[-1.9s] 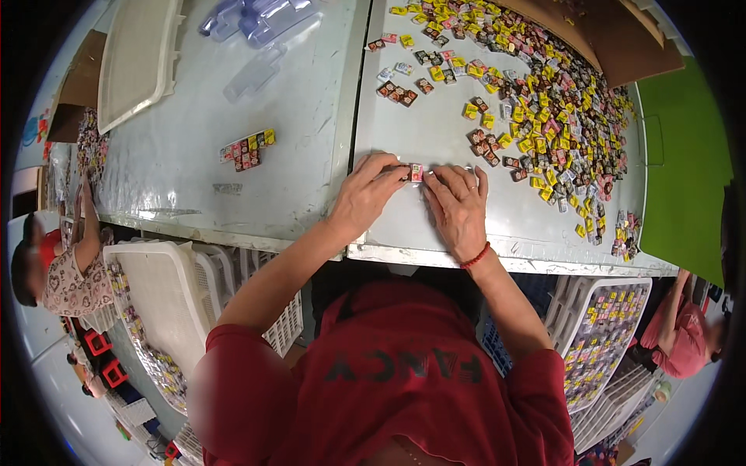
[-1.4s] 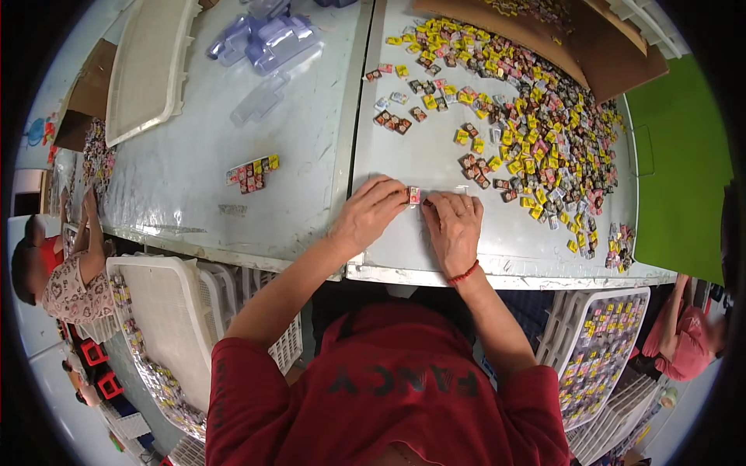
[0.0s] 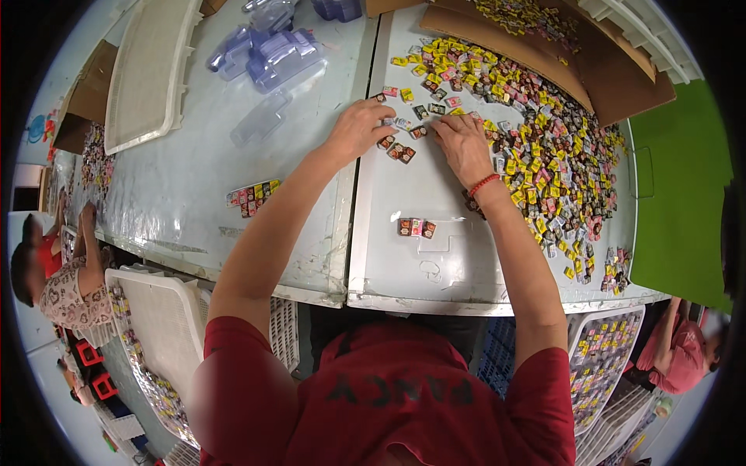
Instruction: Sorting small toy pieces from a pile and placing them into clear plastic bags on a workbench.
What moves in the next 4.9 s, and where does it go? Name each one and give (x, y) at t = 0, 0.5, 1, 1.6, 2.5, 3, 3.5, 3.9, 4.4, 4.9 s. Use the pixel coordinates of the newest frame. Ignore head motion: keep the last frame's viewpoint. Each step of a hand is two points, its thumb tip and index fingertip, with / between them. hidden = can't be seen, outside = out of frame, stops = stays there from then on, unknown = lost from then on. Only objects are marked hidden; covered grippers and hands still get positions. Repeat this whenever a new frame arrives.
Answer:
pale blue toy packet: (402, 123) (411, 118) (461, 231) (435, 225) hidden hidden hidden hidden hidden hidden
yellow toy packet: hidden hidden (479, 218) (450, 217) (448, 227) (447, 234) stops
pink toy packet: (390, 91) (390, 91) (390, 91) (390, 91) (390, 91) (390, 91) (408, 97) (463, 224) hidden hidden
left hand: (390, 133)/(388, 118) (411, 126)/(410, 111) (456, 235)/(462, 222) (430, 229)/(435, 217) (428, 245)/(435, 213) (441, 268)/(447, 225) (445, 260)/(450, 219) (440, 256)/(444, 216) (433, 251)/(439, 214) (433, 250)/(440, 215)
right hand: (438, 139)/(434, 124) (446, 141)/(444, 128) (474, 223)/(480, 208) (448, 220)/(451, 205) (447, 236)/(448, 225) (425, 123)/(422, 115) (415, 103)/(415, 93) (462, 226)/(468, 218) (455, 225)/(457, 222) (459, 223)/(460, 221)

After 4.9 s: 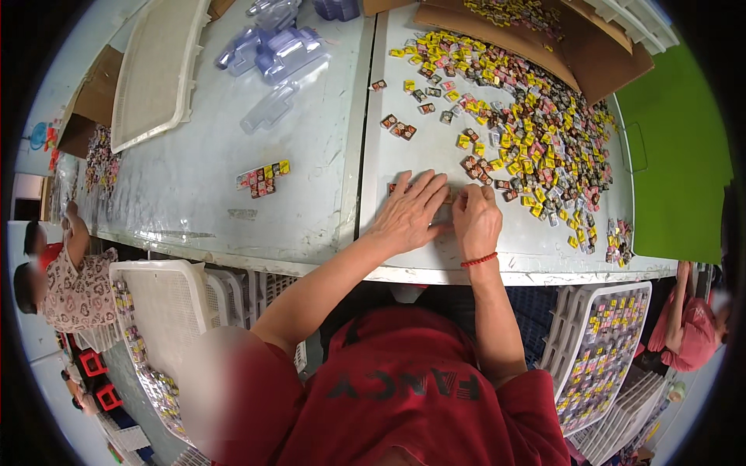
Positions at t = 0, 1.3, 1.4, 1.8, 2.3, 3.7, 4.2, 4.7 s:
yellow toy packet: (409, 85) (409, 85) (409, 85) (408, 94) (406, 105) (424, 220) (420, 215) (416, 211)
pink toy packet: hidden hidden hidden hidden (467, 114) (436, 217) stops
left hand: (439, 224)/(443, 189) (399, 151)/(395, 120) (395, 142)/(390, 117) (406, 98)/(412, 82) (403, 115)/(408, 103) (420, 226)/(422, 215) (419, 224)/(422, 215) (403, 231)/(404, 210)
right hand: (462, 195)/(463, 193) (453, 169)/(457, 153) (441, 150)/(444, 132) (435, 108)/(434, 89) (470, 118)/(468, 106) (441, 217)/(441, 204) (438, 222)/(439, 213) (453, 225)/(454, 210)

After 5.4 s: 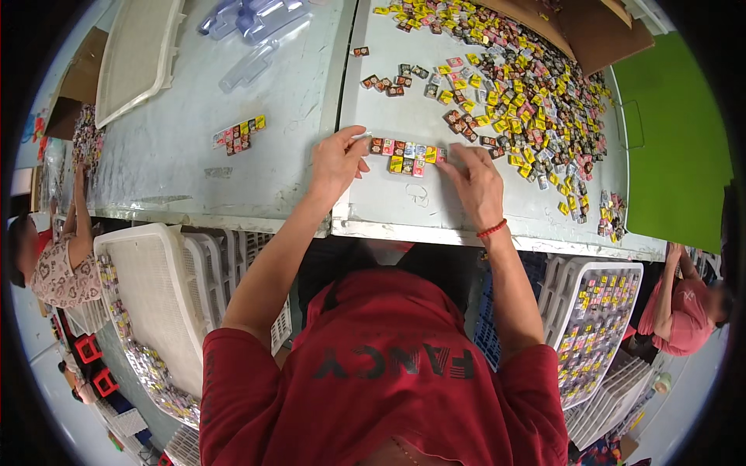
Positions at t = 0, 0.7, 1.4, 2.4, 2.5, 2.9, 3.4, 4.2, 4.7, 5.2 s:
clear plastic blister tray: (407, 155) (408, 154) (403, 152) (238, 134) stops
clear plastic blister tray: hidden hidden hidden (243, 67) (243, 67) (254, 63) (258, 57) (274, 40) (400, 145) (405, 168)
brown toy packet: (377, 146) (377, 145) (371, 143) (214, 141) stops
pink toy packet: (388, 147) (387, 145) (383, 144) (232, 135) (229, 139) hidden hidden hidden hidden hidden
brown toy packet: (399, 148) (398, 147) (394, 145) (239, 132) (237, 134) hidden hidden hidden hidden hidden
pale blue toy packet: (410, 150) (409, 148) (405, 146) (247, 128) (244, 130) hidden hidden hidden hidden hidden
pale blue toy packet: (420, 151) (419, 151) (416, 148) (256, 124) (251, 127) hidden hidden hidden hidden hidden
yellow toy packet: (430, 154) (430, 152) (426, 149) (265, 120) (260, 124) hidden hidden hidden hidden hidden
pink toy packet: (441, 155) (439, 153) (437, 151) (274, 117) (269, 121) hidden hidden hidden hidden hidden
yellow toy packet: (396, 164) (395, 163) (392, 161) (243, 144) (240, 147) hidden hidden hidden hidden hidden
black toy packet: (408, 165) (406, 166) (403, 162) (252, 141) (249, 144) hidden hidden hidden hidden hidden
pink toy packet: (418, 168) (417, 167) (414, 165) (261, 139) (256, 142) hidden hidden hidden hidden hidden
left hand: (368, 141)/(363, 130) (365, 142)/(364, 132) (364, 138)/(363, 129) (214, 140)/(213, 138) (213, 134)/(206, 131) (266, 74)/(266, 72) (263, 64)/(254, 76) (280, 27)/(274, 31) (422, 185)/(422, 171) (413, 133)/(420, 119)
right hand: (449, 162)/(456, 144) (443, 161)/(445, 150) (455, 153)/(457, 146) (277, 110)/(284, 108) (286, 114)/(294, 108) (357, 153)/(356, 144) (348, 153)/(346, 145) (424, 94)/(445, 72) (457, 137)/(460, 107) (453, 167)/(458, 145)

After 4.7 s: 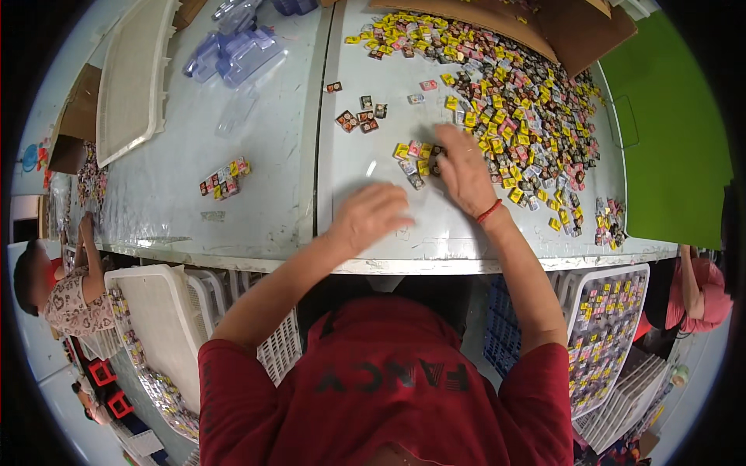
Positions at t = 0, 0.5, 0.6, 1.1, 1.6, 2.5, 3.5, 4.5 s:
clear plastic blister tray: (379, 181) (385, 203) (386, 208) (392, 228) stops
yellow toy packet: (423, 168) (423, 168) (423, 168) (423, 168) (423, 168) (422, 166) (420, 167) (385, 215)
brown toy packet: hidden (438, 167) (438, 167) (438, 167) (437, 167) (434, 162) (432, 163) (400, 220)
left hand: (404, 218)/(402, 205) (393, 166)/(399, 151) (391, 169)/(397, 155) (404, 200)/(397, 188) (412, 181)/(409, 172) (416, 178)/(423, 159) (417, 176)/(420, 157) (382, 226)/(382, 211)
right hand: (438, 165)/(437, 134) (433, 198)/(436, 176) (426, 208)/(430, 187) (453, 191)/(453, 180) (438, 175)/(441, 160) (447, 175)/(443, 155) (438, 170)/(431, 149) (405, 231)/(401, 215)

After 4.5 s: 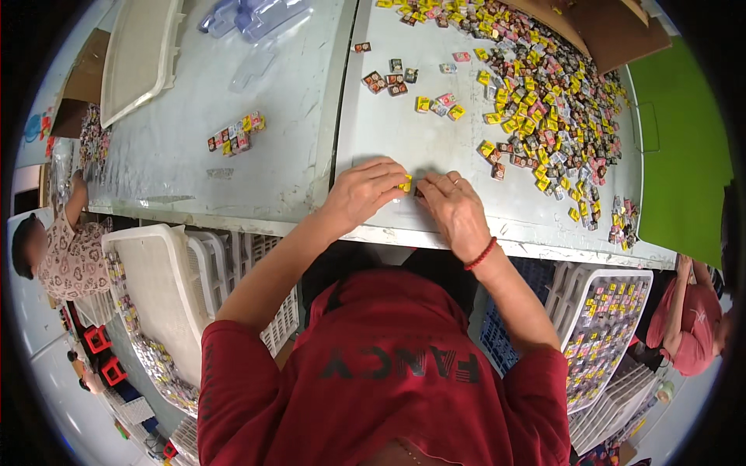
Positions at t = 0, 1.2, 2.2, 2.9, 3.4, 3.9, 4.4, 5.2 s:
brown toy packet: (420, 190) (404, 188) (404, 188) (404, 188) (404, 188) (404, 188) (404, 188) hidden
brown toy packet: (471, 121) (471, 121) (471, 121) hidden hidden hidden hidden (406, 204)
yellow toy packet: (422, 104) (424, 106) (416, 106) hidden hidden hidden (417, 184) (417, 184)
pale blue toy packet: (438, 108) (438, 108) (427, 106) (437, 193) (435, 192) stops
yellow toy packet: (457, 112) (458, 112) (454, 125) (452, 198) (447, 199) (441, 203) (442, 192) (442, 192)
left hand: (401, 194)/(401, 179) (421, 119)/(423, 102) (426, 114)/(423, 101) (430, 203)/(432, 190) (427, 205)/(430, 194) (424, 217)/(435, 181) (406, 203)/(398, 147) (398, 195)/(401, 181)
right hand: (424, 201)/(422, 185) (453, 119)/(459, 107) (451, 131)/(453, 118) (446, 201)/(451, 186) (445, 208)/(446, 195) (438, 218)/(438, 194) (439, 219)/(449, 189) (413, 206)/(413, 193)

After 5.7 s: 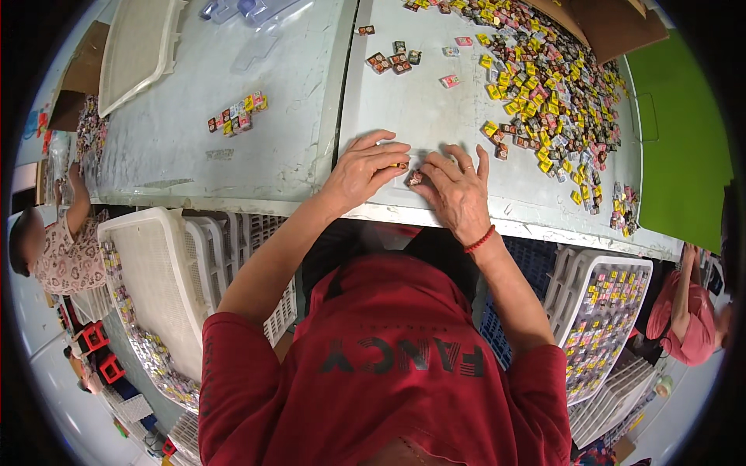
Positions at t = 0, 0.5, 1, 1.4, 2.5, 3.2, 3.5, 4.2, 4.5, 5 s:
clear plastic blister tray: (407, 170) (413, 167) (414, 163) (414, 163) (419, 157) (412, 166) stops
yellow toy packet: (423, 162) (423, 162) (423, 162) (423, 162) (429, 144) (451, 166) (476, 163) (446, 158) (444, 155) hidden
left hand: (400, 172)/(403, 161) (409, 182)/(413, 164) (408, 170)/(410, 154) (414, 165)/(416, 149) (421, 153)/(424, 137) (437, 163)/(435, 150) (426, 189)/(435, 162) (427, 185)/(431, 155) (424, 187)/(432, 156) (424, 191)/(434, 151)
right hand: (419, 186)/(423, 169) (434, 200)/(447, 163) (416, 205)/(430, 161) (414, 204)/(429, 162) (411, 200)/(430, 158) (448, 176)/(452, 156) (477, 168)/(479, 153) (447, 162)/(454, 158) stops

